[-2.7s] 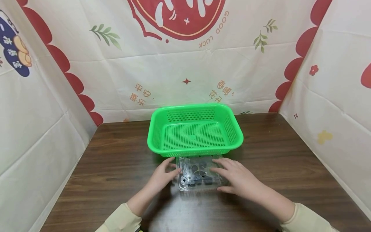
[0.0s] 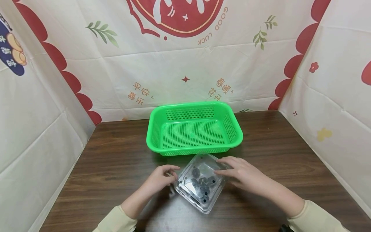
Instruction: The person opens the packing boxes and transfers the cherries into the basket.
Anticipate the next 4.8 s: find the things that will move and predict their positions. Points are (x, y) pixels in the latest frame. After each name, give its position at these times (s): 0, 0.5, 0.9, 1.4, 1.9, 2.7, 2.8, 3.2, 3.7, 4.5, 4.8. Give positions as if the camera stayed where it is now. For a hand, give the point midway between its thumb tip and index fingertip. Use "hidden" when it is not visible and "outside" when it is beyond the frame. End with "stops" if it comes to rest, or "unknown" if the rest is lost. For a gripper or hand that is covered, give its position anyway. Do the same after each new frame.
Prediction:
left hand: (183, 174) (186, 176) (187, 176) (186, 175) (187, 174) (186, 169) (186, 168) (187, 165) (189, 162) (185, 164) (184, 165)
right hand: (228, 177) (226, 174) (225, 173) (219, 178) (209, 200) (216, 201) (217, 201) (221, 200) (225, 199) (225, 192) (228, 194)

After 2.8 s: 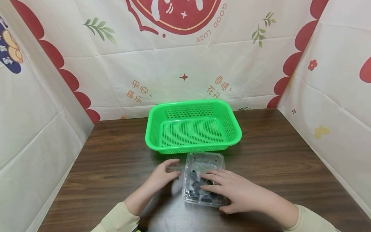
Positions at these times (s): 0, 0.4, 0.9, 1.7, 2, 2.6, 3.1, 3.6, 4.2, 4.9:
clear plastic clamshell box: (205, 179) (205, 178) (204, 180) (201, 180) (201, 181) (204, 180) (206, 179) (210, 176) (215, 173) (218, 168)
left hand: (186, 166) (186, 162) (188, 160) (184, 162) (183, 163) (184, 167) (187, 169) (190, 169) (193, 171) (200, 172)
right hand: (216, 198) (220, 197) (224, 196) (224, 189) (227, 191) (224, 194) (225, 192) (228, 188) (233, 183) (239, 177)

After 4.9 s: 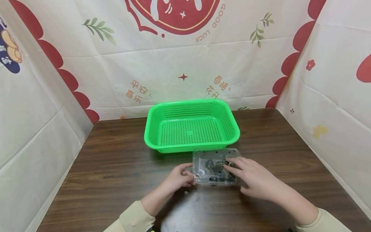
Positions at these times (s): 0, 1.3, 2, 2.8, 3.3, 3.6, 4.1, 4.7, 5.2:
right hand: (238, 176) (236, 171) (221, 173) (205, 182) stops

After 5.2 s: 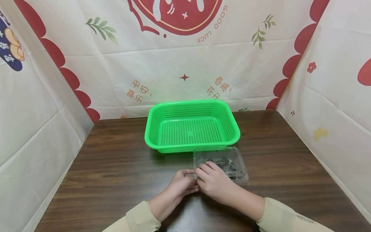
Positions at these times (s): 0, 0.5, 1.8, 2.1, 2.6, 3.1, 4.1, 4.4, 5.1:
clear plastic clamshell box: (220, 166) (215, 167) (202, 169) (199, 168) stops
left hand: (203, 177) (199, 178) (186, 172) (183, 172) stops
right hand: (205, 180) (208, 181) (227, 180) (229, 179) (227, 179) (228, 179) (231, 175) (231, 174) (227, 163)

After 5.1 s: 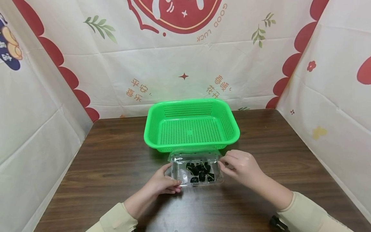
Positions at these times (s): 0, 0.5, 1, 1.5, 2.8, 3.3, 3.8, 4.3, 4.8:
pair of dark cherries: (206, 177) (206, 177) (206, 177) (206, 177) (206, 177) (207, 187) (206, 187) (207, 188) (210, 181)
left hand: (182, 172) (180, 170) (179, 162) (179, 156) (180, 162) stops
right hand: (227, 162) (226, 157) (226, 153) (225, 149) (220, 173) (217, 186) (219, 182) (218, 177) (222, 169)

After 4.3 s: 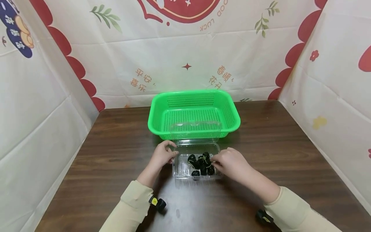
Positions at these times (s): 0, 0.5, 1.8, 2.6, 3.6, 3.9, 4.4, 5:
pair of dark cherries: (208, 169) (210, 163) (220, 113) (219, 112) (219, 119) (218, 120) (221, 124) (221, 124)
right hand: (218, 163) (222, 155) (241, 111) (235, 109) (229, 114) (229, 115) (228, 113) (232, 103)

